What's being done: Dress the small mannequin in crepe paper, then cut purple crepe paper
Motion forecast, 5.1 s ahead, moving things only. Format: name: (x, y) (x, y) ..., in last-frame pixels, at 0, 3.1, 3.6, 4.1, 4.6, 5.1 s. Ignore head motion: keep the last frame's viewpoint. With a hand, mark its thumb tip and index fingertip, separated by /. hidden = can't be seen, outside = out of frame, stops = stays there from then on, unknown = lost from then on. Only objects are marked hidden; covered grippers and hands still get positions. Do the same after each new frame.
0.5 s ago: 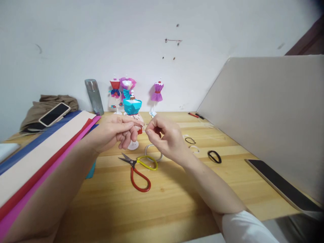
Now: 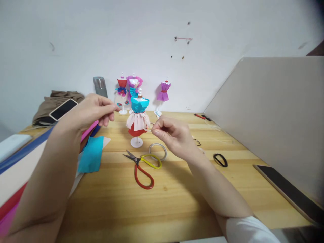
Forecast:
small strip of white tape: (151, 125) (139, 170) (146, 140) (142, 129) (143, 130) (142, 133)
left hand: (121, 109)/(120, 114) (140, 140)/(137, 139) (143, 140)/(140, 141) (141, 139)/(139, 141) (142, 138)/(139, 148) (141, 134)/(140, 140)
right hand: (152, 130)/(155, 135) (138, 170)/(144, 169) (148, 139)/(149, 144) (142, 134)/(144, 140) (146, 135)/(144, 137) (144, 134)/(143, 136)

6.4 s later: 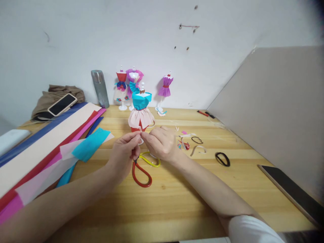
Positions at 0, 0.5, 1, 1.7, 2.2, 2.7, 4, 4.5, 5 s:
left hand: (145, 135)/(143, 138) (142, 134)/(140, 138) (142, 138)/(146, 135) (135, 129)/(135, 133) (135, 130)/(134, 135) (135, 129)/(135, 134) (139, 128)/(135, 135) stops
right hand: (144, 135)/(142, 136) (145, 139)/(136, 133) (149, 132)/(147, 137) (145, 126)/(147, 131) (143, 126)/(143, 130) (141, 127)/(143, 131) (142, 126)/(143, 130) (142, 124)/(139, 127) (142, 122)/(140, 123)

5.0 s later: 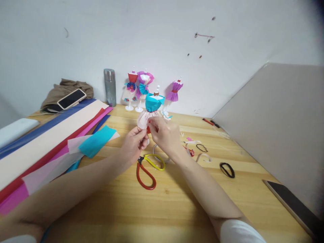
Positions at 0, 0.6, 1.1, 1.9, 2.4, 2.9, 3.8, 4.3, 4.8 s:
right hand: (152, 123)/(149, 124) (150, 136)/(153, 127) (152, 130)/(153, 131) (150, 131)/(149, 132) (150, 132)/(149, 134) (150, 132)/(149, 136) (152, 134)/(150, 134) (170, 127)/(170, 133) (158, 128)/(150, 124)

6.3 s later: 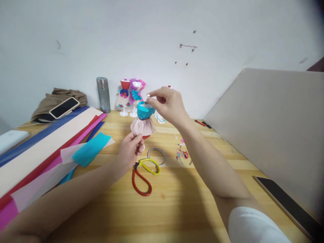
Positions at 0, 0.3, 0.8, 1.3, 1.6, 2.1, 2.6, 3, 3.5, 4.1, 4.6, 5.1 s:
left hand: (145, 133)/(140, 139) (145, 133)/(139, 139) (145, 136)/(140, 140) (141, 133)/(136, 138) (140, 131)/(135, 138) (141, 132)/(135, 138) (139, 131)/(135, 138) (135, 131)/(136, 137) (143, 124)/(134, 135) (139, 127)/(132, 137) (143, 128)/(132, 136) (138, 131)/(130, 138)

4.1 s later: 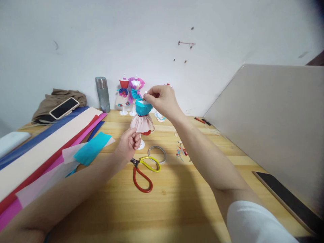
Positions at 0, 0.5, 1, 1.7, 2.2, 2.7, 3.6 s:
left hand: (139, 126)/(132, 135) (143, 126)/(132, 135) (138, 130)/(130, 136) (135, 132)/(129, 138) (138, 134)/(133, 139) (139, 130)/(132, 137) (139, 133)/(134, 139)
right hand: (145, 95)/(147, 101) (144, 96)/(147, 101) (143, 95)/(145, 100) (151, 125)/(152, 128) (148, 125)/(148, 128) (146, 126)/(148, 130) (151, 130)/(149, 133)

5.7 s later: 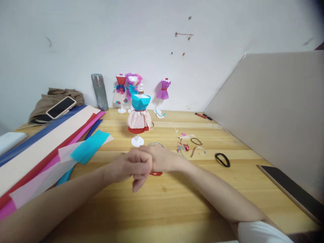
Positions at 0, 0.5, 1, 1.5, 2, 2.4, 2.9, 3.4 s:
scissors with red and yellow handles: (153, 169) (133, 166) (137, 175) stops
thin roll of white tape: (156, 147) (156, 147) (162, 149) (162, 153) (154, 150) (155, 151) (161, 150) (160, 148)
left hand: (155, 168)/(142, 175) (159, 221)/(140, 216) (162, 197)/(138, 195) (154, 156)/(152, 155) (145, 149)/(147, 148) (143, 150)/(141, 157) (153, 150)/(147, 154) (154, 150)/(148, 153)
right hand: (143, 168)/(139, 159) (133, 173)/(134, 169) (172, 154)/(163, 153) (165, 152)/(163, 154) (156, 151)/(156, 153) (156, 150)/(155, 152) (155, 139)/(157, 142) (153, 186)/(160, 183)

